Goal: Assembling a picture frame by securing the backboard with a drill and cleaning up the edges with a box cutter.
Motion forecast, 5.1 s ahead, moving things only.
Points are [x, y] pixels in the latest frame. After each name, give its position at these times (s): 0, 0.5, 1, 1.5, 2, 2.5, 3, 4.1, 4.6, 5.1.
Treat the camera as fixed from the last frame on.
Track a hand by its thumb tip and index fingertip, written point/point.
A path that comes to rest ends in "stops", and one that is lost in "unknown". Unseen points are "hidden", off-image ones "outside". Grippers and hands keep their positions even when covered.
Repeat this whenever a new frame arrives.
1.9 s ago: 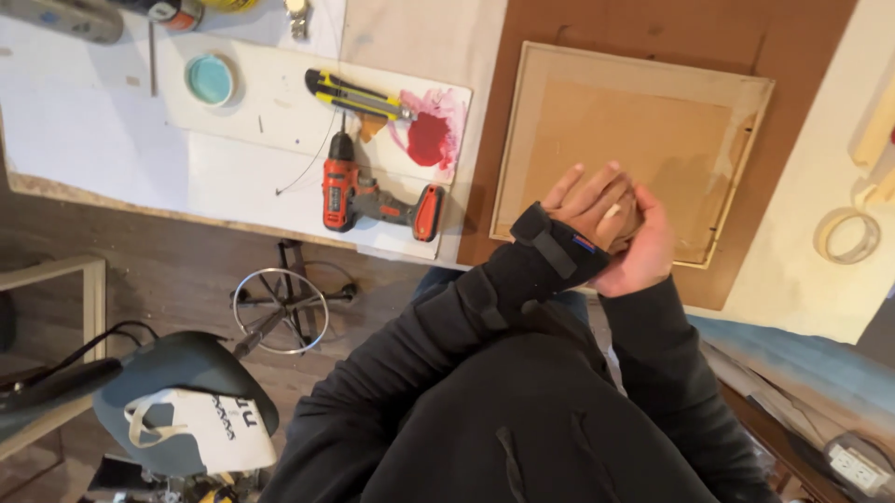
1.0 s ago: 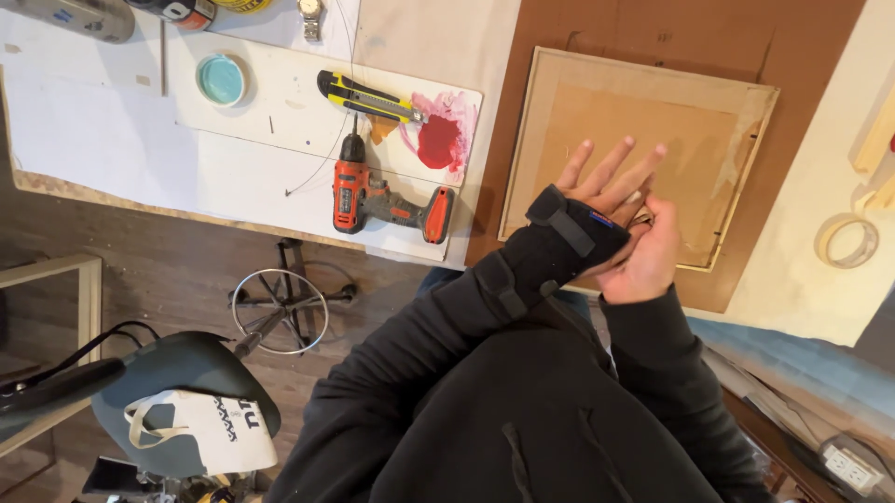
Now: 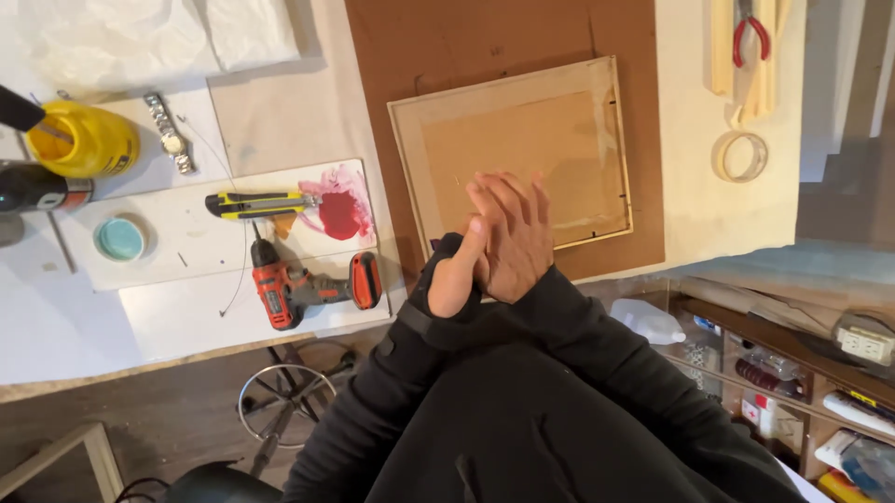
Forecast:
wooden picture frame with backboard: [515, 165] [515, 165] [515, 165] [515, 165] [553, 145] [543, 145] [547, 151] [546, 148] [541, 162] [541, 162]
crumpled brown paper wad: [363, 259] [220, 288] [96, 314] stops
left hand: [475, 220]/[506, 230] [362, 265]/[367, 274] [49, 308]/[7, 308] [410, 115]/[394, 81] [434, 150]/[425, 130] [439, 174]/[427, 162] [441, 175]/[429, 162] [441, 169]/[428, 158] [456, 140]/[450, 143] [435, 158]/[433, 170]
right hand: [466, 231]/[475, 186] [530, 220]/[493, 221] [567, 228]/[552, 230] [546, 243]/[547, 224] [540, 214]/[530, 194] [480, 126]/[465, 122] [481, 125]/[474, 122] [461, 146]/[461, 143] [511, 139]/[510, 137] [506, 138]/[507, 136]

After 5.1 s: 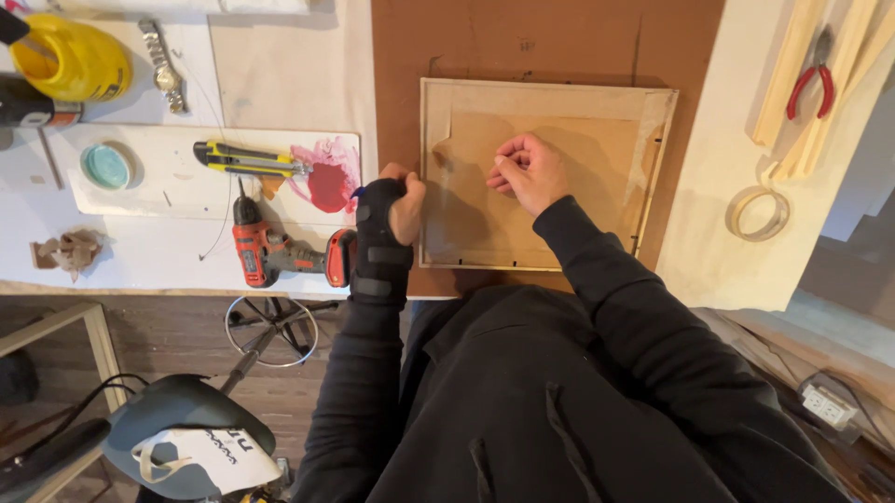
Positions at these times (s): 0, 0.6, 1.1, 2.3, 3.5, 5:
strip of brown paper tape: hidden hidden hidden hidden [415, 140] [448, 227]
left hand: [415, 173]/[412, 183] [428, 162]/[434, 157] [393, 258]/[402, 240] [417, 280]/[418, 257] [415, 238]/[411, 234] [397, 152]/[412, 132]
right hand: [501, 158]/[503, 155] [499, 161]/[501, 158] [498, 158]/[502, 156] [428, 140]/[433, 152] [421, 120]/[416, 118] [458, 229]/[461, 217]

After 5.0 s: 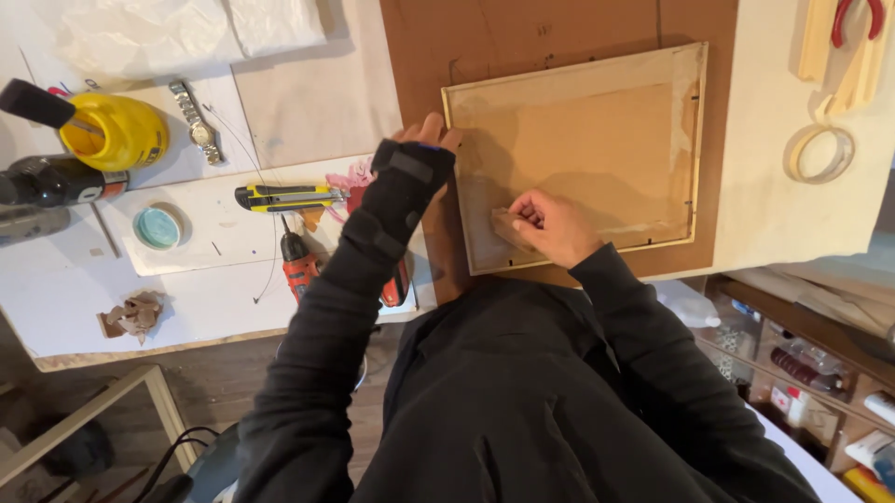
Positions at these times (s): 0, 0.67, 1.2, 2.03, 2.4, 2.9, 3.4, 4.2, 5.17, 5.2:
strip of brown paper tape: [505, 224] [516, 207] [461, 147] hidden hidden hidden [492, 221] [534, 249] hidden hidden
left hand: [443, 158]/[455, 136] [443, 141]/[434, 125] [464, 213]/[447, 207] [465, 214]/[446, 206] [465, 215]/[445, 206] [447, 209]/[452, 165] [425, 210]/[453, 165] [445, 203]/[450, 152] [554, 218]/[557, 191] [563, 218]/[566, 190]
right hand: [516, 223]/[516, 210] [523, 202]/[513, 189] [450, 157]/[459, 136] [451, 159]/[464, 152] [463, 171]/[473, 165] [473, 196]/[472, 181] [485, 210]/[489, 208] [539, 227]/[535, 221] [550, 177]/[533, 188] [560, 172]/[543, 187]

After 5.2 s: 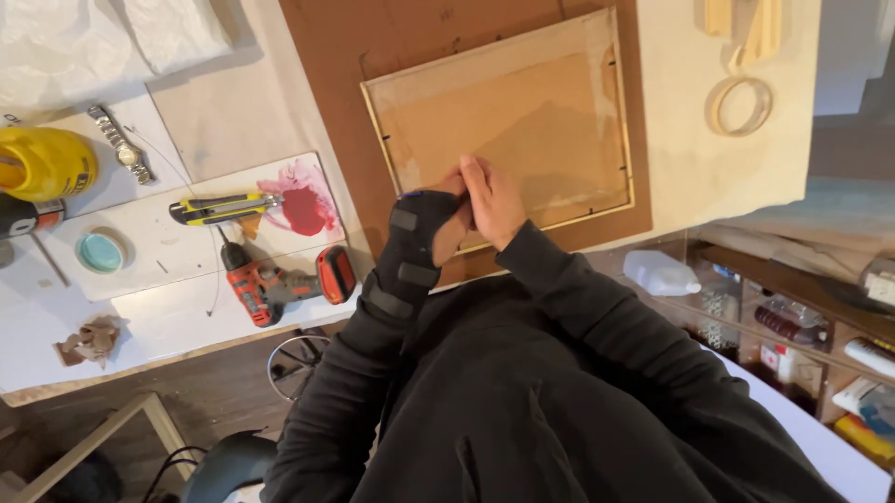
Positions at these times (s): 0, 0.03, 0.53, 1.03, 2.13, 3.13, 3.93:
wooden picture frame with backboard: [506, 147] [506, 147] [513, 141] [533, 129] [536, 146] stops
left hand: [473, 204]/[473, 177] [481, 203]/[480, 174] [482, 213]/[470, 156] [493, 97]/[470, 32] [434, 146]/[396, 108] [299, 170]/[293, 151] [340, 269]/[329, 248]
right hand: [466, 162]/[454, 176] [476, 156]/[464, 173] [596, 44]/[604, 7] [531, 63]/[527, 35] [405, 113]/[400, 80] outside [366, 208]/[330, 264]

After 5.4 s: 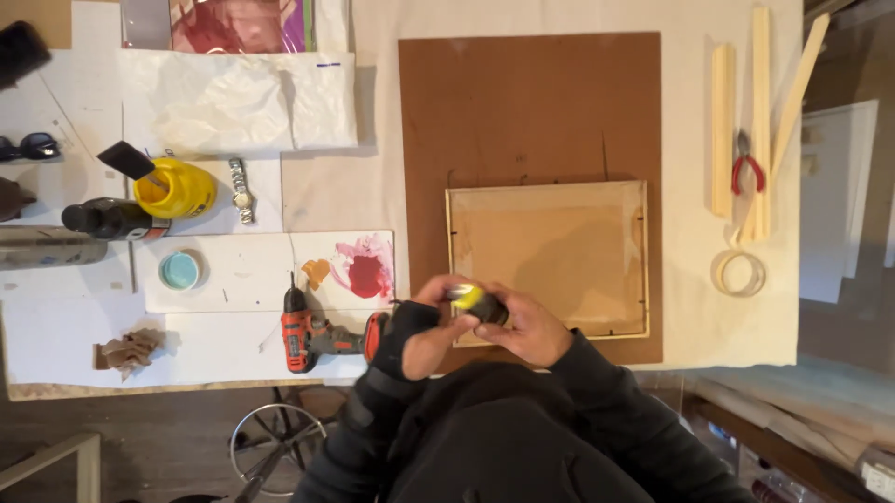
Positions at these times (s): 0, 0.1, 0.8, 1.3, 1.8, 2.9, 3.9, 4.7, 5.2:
yellow and black box cutter: [478, 302] [498, 296] [557, 263] [575, 226] [502, 189] [523, 181] [680, 172] [682, 228] [623, 252]
left hand: [466, 313]/[466, 285] [486, 309]/[487, 288] [460, 274]/[459, 248] [465, 257]/[466, 227] [511, 292]/[486, 229] [512, 295]/[486, 230] [508, 292]/[486, 229] [515, 289]/[491, 229] [506, 289]/[485, 229]
right hand: [477, 328]/[471, 288] [501, 325]/[490, 305] [566, 281]/[552, 251] [584, 237]/[581, 230] [506, 200]/[509, 186] [533, 189]/[534, 175] [695, 174]/[701, 165] [694, 221]/[695, 215] [626, 264]/[649, 228]

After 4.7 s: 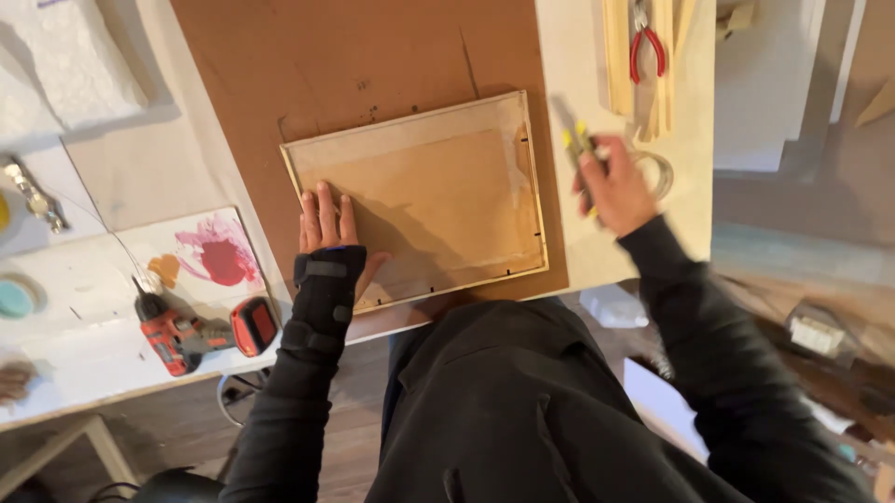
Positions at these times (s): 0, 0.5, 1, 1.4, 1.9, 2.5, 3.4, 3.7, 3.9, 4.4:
wooden picture frame with backboard: [424, 203] [424, 203] [424, 203] [424, 203] [424, 203] [424, 203] [424, 203] [424, 203] [424, 203] [446, 199]
yellow and black box cutter: [582, 156] [518, 191] [517, 178] [514, 248] [539, 274] [556, 298] [538, 216] [537, 225] [534, 234] [531, 267]
left hand: [388, 260]/[343, 197] [380, 259]/[339, 196] [374, 262]/[342, 193] [373, 264]/[346, 194] [371, 263]/[347, 191] [367, 263]/[341, 194] [400, 293]/[342, 241] [406, 295]/[339, 250] stops
right hand: [582, 160]/[587, 148] [508, 219]/[529, 174] [507, 193]/[536, 160] [507, 262]/[525, 225] [527, 292]/[553, 260] [569, 292]/[564, 270] [541, 225]/[538, 207] [538, 231]/[539, 215] [536, 241]/[537, 222] [534, 274]/[540, 262]

